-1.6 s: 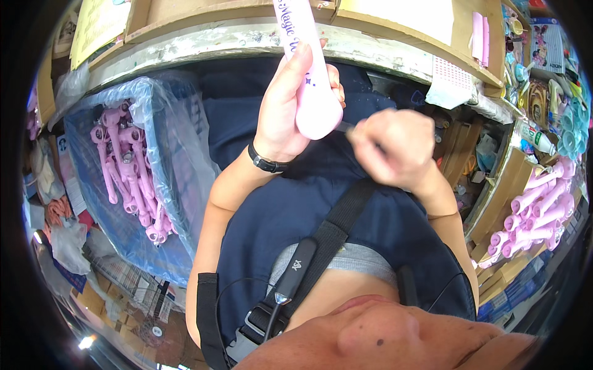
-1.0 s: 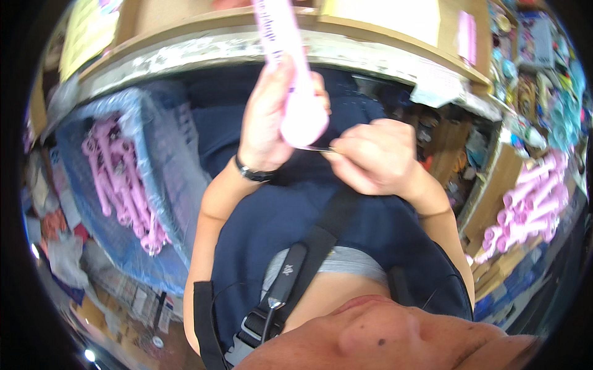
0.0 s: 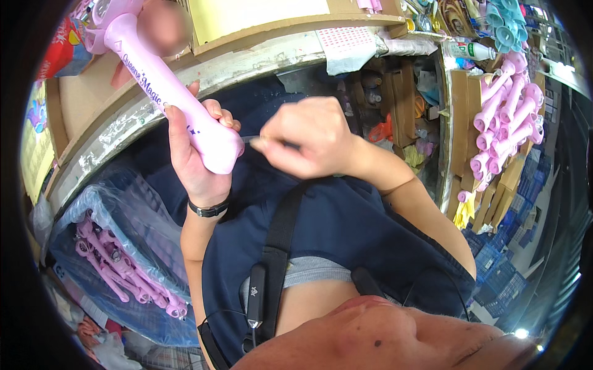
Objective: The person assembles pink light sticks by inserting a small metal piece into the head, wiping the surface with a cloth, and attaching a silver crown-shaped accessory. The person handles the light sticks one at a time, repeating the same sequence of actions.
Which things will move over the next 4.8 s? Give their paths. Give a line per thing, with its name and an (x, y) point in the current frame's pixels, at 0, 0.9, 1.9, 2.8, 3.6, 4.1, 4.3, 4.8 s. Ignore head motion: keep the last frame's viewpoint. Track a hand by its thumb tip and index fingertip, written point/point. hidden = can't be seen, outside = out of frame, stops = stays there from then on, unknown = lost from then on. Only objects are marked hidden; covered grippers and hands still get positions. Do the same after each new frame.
pink light stick with silver crown: (153, 72) (149, 66) (147, 66) (140, 78) (143, 78) stops
small metal trimming knife: (259, 140) (272, 131) (268, 114) (258, 141) (249, 133) (249, 127) (248, 126) (245, 133)
left hand: (163, 113)/(199, 81) (178, 95)/(202, 71) (173, 100)/(199, 74) (159, 116)/(190, 84) (160, 116)/(191, 86) (162, 117)/(189, 90) (166, 116)/(194, 88) (167, 115)/(194, 89)
right hand: (259, 147)/(279, 143) (273, 137)/(283, 134) (269, 125)/(279, 122) (258, 150)/(269, 145) (252, 140)/(265, 134) (251, 134)/(267, 126) (256, 148)/(272, 142) (247, 139)/(265, 131)

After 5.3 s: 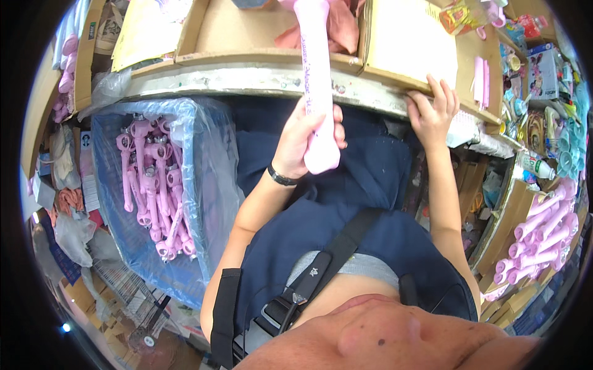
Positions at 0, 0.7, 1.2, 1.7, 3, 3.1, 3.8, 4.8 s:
pink light stick with silver crown: (316, 55) (153, 110) (161, 114) (160, 105) (281, 105) (282, 106) (290, 89) (275, 103)
salmon wiping cloth: (334, 26) (293, 17) (291, 124) (317, 25) (304, 22) stops
left hand: (319, 113)/(327, 99) (184, 126)/(187, 115) (186, 120)/(192, 112) (200, 123)/(198, 108) (234, 79)/(219, 57) (235, 79)/(219, 57) (214, 88)/(197, 68) (205, 94)/(202, 69)
right hand: (409, 100)/(413, 95) (307, 10)/(309, 10) (306, 108)/(310, 109) (336, 16)/(346, 13) (298, 121)/(281, 124) (297, 122)/(281, 124) (287, 115)/(280, 96) (278, 132)/(280, 82)

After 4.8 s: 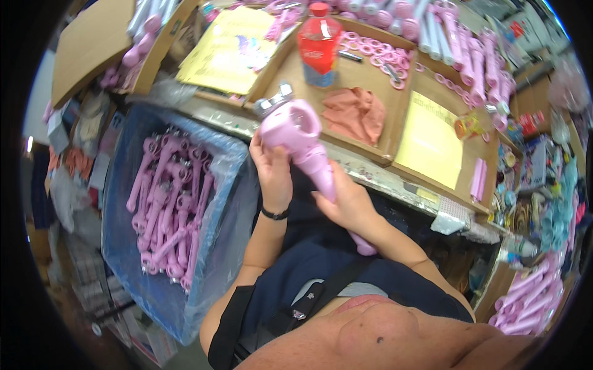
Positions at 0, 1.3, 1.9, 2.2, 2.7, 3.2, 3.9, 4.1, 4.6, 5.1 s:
pink light stick with silver crown: (321, 173) (276, 179) (278, 180) (278, 179) (279, 179) (274, 160) (279, 184) stops
clear printed sticker label: hidden hidden hidden hidden (419, 108) (398, 125) (335, 173) stops
left hand: (272, 147)/(269, 124) (215, 163)/(254, 134) (216, 164)/(254, 134) (217, 163)/(254, 133) (217, 165)/(255, 136) (218, 170)/(235, 131) (244, 237)/(223, 189) (242, 237)/(221, 190) (246, 241)/(223, 191) (247, 240)/(225, 190)
right hand: (314, 197)/(327, 158) (414, 100)/(416, 93) (413, 100)/(415, 94) (413, 101)/(416, 98) (411, 114)/(417, 118) (472, 149)/(475, 151) (353, 171)/(364, 169) (351, 171)/(363, 170) (351, 168)/(362, 166) (352, 167)/(363, 165)

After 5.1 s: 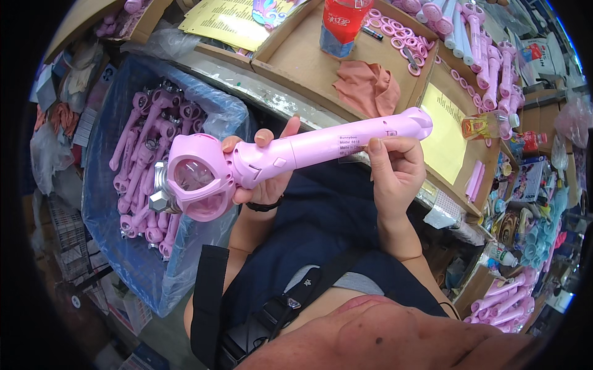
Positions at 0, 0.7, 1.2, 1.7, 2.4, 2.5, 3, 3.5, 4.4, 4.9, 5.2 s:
pink light stick with silver crown: (289, 154) (282, 152) (286, 71) (296, 81) (286, 128) (289, 128) (322, 126) (336, 125) (324, 125) (321, 128) (313, 128)
yellow label backing sheet: (444, 133) (444, 133) (444, 133) (444, 133) (444, 133) (444, 133) (444, 133) (444, 131) (442, 129) (440, 121) (436, 124)
clear printed sticker label: (350, 146) (338, 141) (327, 137) (318, 134) (306, 177) (308, 178) (331, 176) (344, 173) (334, 172) (327, 180) (320, 180)
left hand: (243, 214)/(224, 153) (235, 216)/(212, 154) (269, 90)/(281, 67) (293, 95)/(344, 92) (262, 112)/(288, 79) (266, 111)/(293, 81) (311, 103)/(329, 89) (330, 104)/(336, 89) (315, 105)/(327, 92) (297, 104)/(329, 100) (277, 90)/(319, 82)
right hand: (369, 146)/(381, 145) (381, 129)/(426, 105) (323, 147)/(340, 124) (314, 182)/(326, 154) (411, 164)/(408, 159) (428, 153)/(425, 156) (416, 154)/(412, 142) (409, 166)/(401, 146) (428, 166)/(418, 135) (426, 167)/(422, 159) (422, 157)/(422, 157)

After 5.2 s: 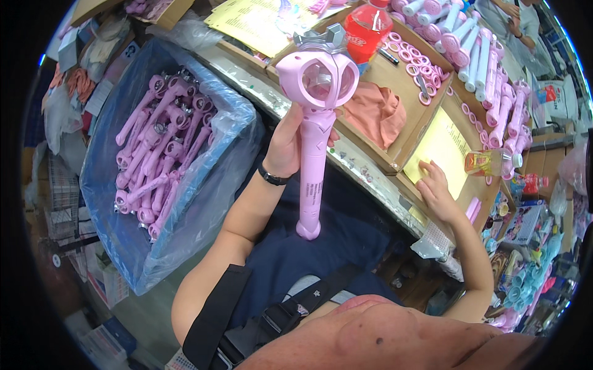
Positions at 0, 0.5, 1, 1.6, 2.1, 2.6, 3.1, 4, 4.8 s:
pink light stick with silver crown: (314, 141) (293, 142) (304, 152) (313, 153) (315, 151) (316, 150) (315, 150) (318, 152) (310, 149)
small metal trimming knife: hidden (425, 191) (351, 149) (361, 142) (362, 145) (370, 153) (373, 153) (368, 157) (361, 159)
clear printed sticker label: (312, 192) (288, 194) (292, 204) (292, 199) hidden hidden hidden hidden hidden
left hand: (285, 99)/(327, 98) (265, 95)/(310, 89) (285, 105)/(321, 108) (314, 121)/(323, 106) (326, 137)/(320, 104) (326, 140)/(317, 106) (332, 146)/(315, 106) (333, 151)/(319, 109) (313, 135)/(314, 104)
right hand: (419, 186)/(420, 186) (420, 191)/(423, 183) (359, 164)/(359, 150) (365, 154)/(367, 146) (363, 154)/(367, 147) (361, 150)/(361, 148) (364, 147)/(363, 151) (365, 156)/(361, 153) (351, 161)/(358, 154)

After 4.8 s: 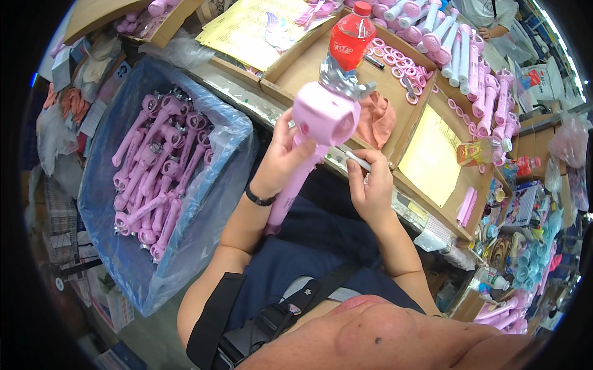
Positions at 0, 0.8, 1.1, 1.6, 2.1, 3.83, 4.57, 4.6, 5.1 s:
pink light stick with silver crown: (309, 154) (297, 152) (299, 152) (299, 154) (298, 151) (304, 150) (297, 151) (299, 150) (450, 74)
small metal trimming knife: (358, 160) (339, 150) (337, 145) (340, 147) (347, 139) (346, 151) (431, 185) (434, 186) (465, 200)
clear printed sticker label: hidden (286, 205) (290, 204) (290, 205) (290, 201) hidden (300, 200) (303, 200) hidden
left hand: (311, 140)/(309, 113) (276, 111)/(311, 117) (283, 114)/(310, 115) (289, 120)/(302, 111) (300, 127)/(300, 110) (322, 147)/(301, 112) (278, 134)/(297, 120) (280, 133)/(298, 118) (360, 169)/(366, 133)
right hand: (348, 163)/(355, 156) (337, 151)/(341, 144) (337, 147)/(340, 141) (339, 143)/(345, 139) (342, 140)/(348, 138) (346, 152)/(343, 157) (461, 189)/(464, 193) (460, 188)/(465, 191) (411, 144)/(414, 134)

